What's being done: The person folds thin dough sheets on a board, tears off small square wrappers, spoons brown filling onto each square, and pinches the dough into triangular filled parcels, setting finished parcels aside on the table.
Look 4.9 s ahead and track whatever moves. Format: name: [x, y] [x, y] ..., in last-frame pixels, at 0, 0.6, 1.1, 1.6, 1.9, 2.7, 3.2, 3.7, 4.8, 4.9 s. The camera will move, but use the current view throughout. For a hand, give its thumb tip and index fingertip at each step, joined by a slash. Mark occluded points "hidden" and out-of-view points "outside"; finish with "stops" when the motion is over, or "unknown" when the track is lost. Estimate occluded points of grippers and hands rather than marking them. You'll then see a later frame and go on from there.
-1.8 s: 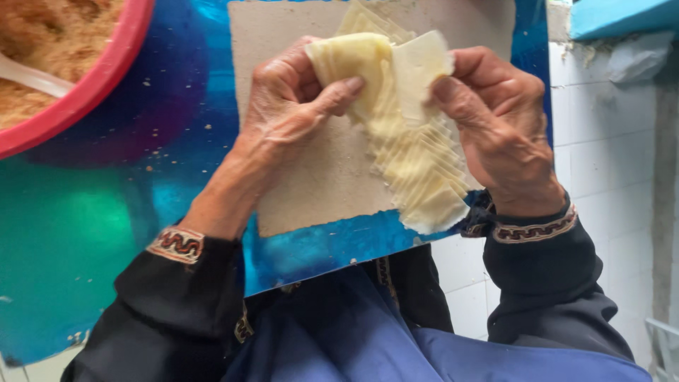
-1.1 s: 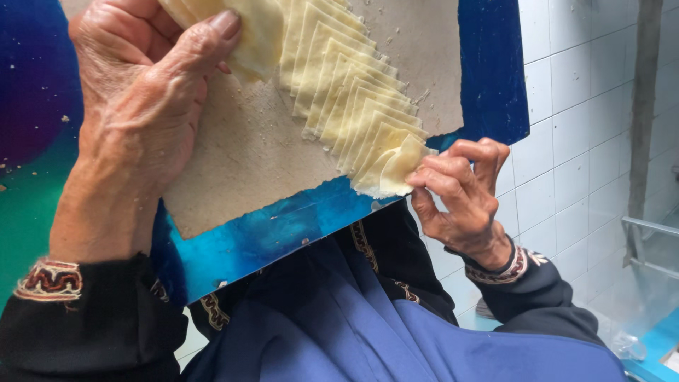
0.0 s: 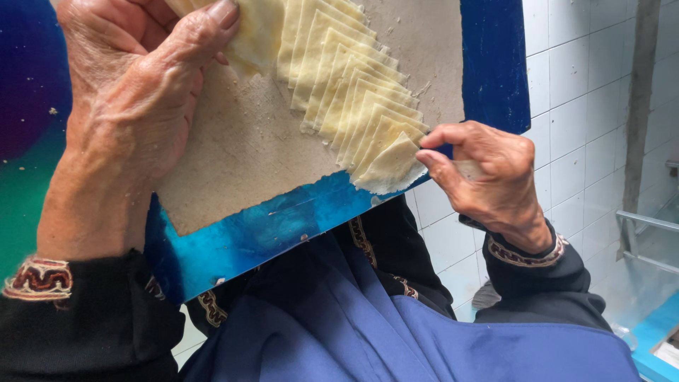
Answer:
stack of thin dough sheets: [250, 23] [252, 30] [253, 34] [251, 26] [253, 31] [255, 36] [273, 4] outside [261, 22] [260, 24]
thin dough sheet: [393, 163] [389, 164] [484, 165] [484, 175] [444, 157] [398, 165] stops
thin dough sheet: hidden hidden hidden hidden hidden hidden hidden hidden [488, 94] [476, 108]
left hand: [230, 10]/[225, 24] [230, 16]/[226, 18] [231, 16]/[227, 11] [229, 5]/[217, 19] [230, 9]/[224, 16] [228, 19]/[224, 15] [275, 72]/outside [286, 69]/outside [259, 32]/[253, 28] [260, 24]/[256, 13]
right hand: [420, 159]/[434, 148] [394, 140]/[401, 127] [464, 150]/[459, 144] [510, 135]/[466, 140] [460, 161]/[463, 135] [397, 181]/[407, 184] [363, 116]/[374, 92] [308, 68]/[312, 34] [499, 108]/[509, 87] [473, 129]/[495, 116]

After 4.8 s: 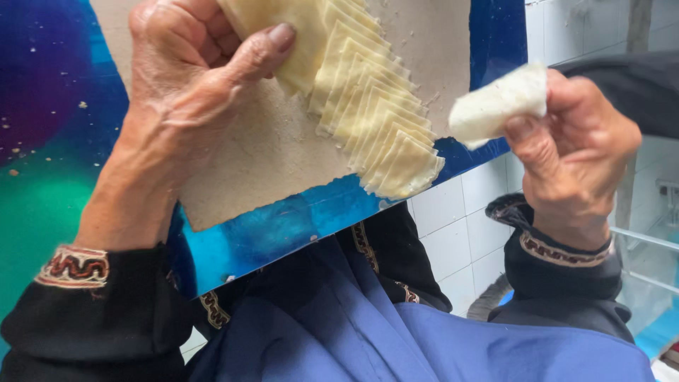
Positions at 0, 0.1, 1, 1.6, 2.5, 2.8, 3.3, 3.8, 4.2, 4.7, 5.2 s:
stack of thin dough sheets: [284, 30] [286, 31] [275, 11] [235, 35] [70, 220] [38, 220] stops
thin dough sheet: [496, 104] [484, 118] [410, 183] [413, 178] stops
left hand: [286, 38]/[279, 35] [290, 31]/[285, 21] [279, 37]/[268, 7] [216, 29]/[213, 4] [43, 230]/outside [191, 164]/[99, 94] [289, 37]/outside [281, 17]/outside [261, 12]/outside [100, 56]/outside outside
right hand: [507, 118]/[516, 98] [481, 137]/[503, 125] [401, 212]/[422, 187] [519, 65]/[515, 56] [488, 77]/[486, 77] [482, 78]/[484, 68] outside outside outside outside outside

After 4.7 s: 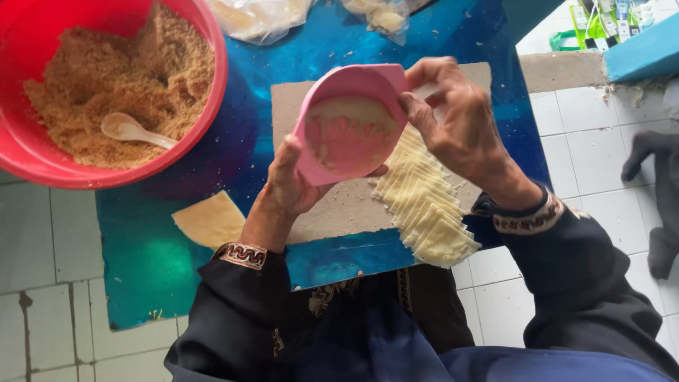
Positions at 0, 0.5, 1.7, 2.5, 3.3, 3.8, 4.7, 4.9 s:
small pink bowl: [351, 123] [349, 116] [361, 115] [368, 120] hidden hidden hidden hidden
left hand: [287, 141]/[350, 98] [317, 122]/[332, 72] [328, 150]/[341, 69] [304, 125]/[352, 86] [395, 187]/[369, 102] [415, 237]/[409, 191] [427, 251]/[416, 221] [427, 250]/[416, 233]
right hand: [400, 98]/[407, 75] [399, 122]/[371, 113] [417, 140]/[380, 125] [425, 138]/[437, 81] [496, 82]/[512, 61] [529, 164]/[532, 146] [430, 230]/[446, 212] [423, 215]/[442, 197]

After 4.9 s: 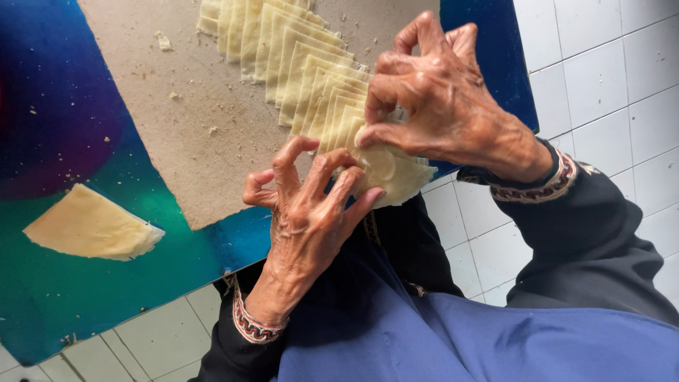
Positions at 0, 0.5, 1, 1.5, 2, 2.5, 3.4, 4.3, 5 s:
left hand: [374, 195]/[355, 178] [377, 191]/[357, 184] [377, 191]/[356, 183] [374, 191]/[353, 175] [377, 191]/[346, 161] [376, 192]/[346, 160] [332, 135]/[306, 98] stops
right hand: [363, 152]/[383, 123] [378, 118]/[398, 92] [388, 173]/[409, 158] [374, 170]/[391, 157] [356, 142]/[377, 120] [331, 91]/[357, 69] [320, 52]/[347, 39] [289, 48]/[316, 28] outside

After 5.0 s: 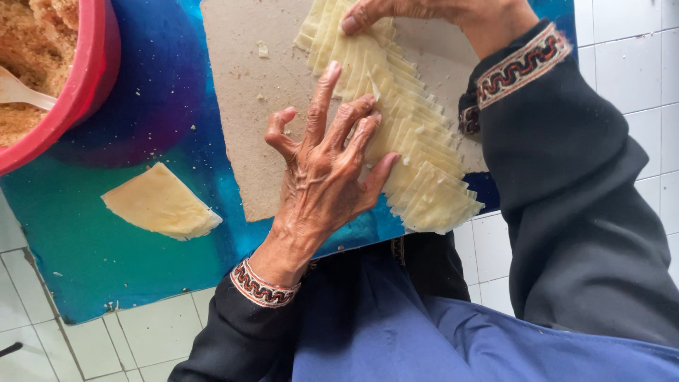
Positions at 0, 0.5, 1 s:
right hand: [419, 7]/[387, 20] [367, 83]/[363, 53] [370, 78]/[384, 30]

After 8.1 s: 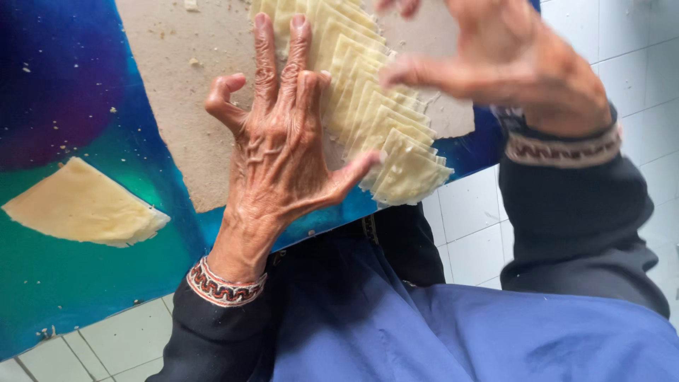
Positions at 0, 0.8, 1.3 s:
left hand: [370, 155]/[318, 91] [395, 173]/[322, 84] [385, 176]/[320, 89]
right hand: [399, 120]/[388, 45] [392, 88]/[420, 22] [370, 147]/[405, 62]

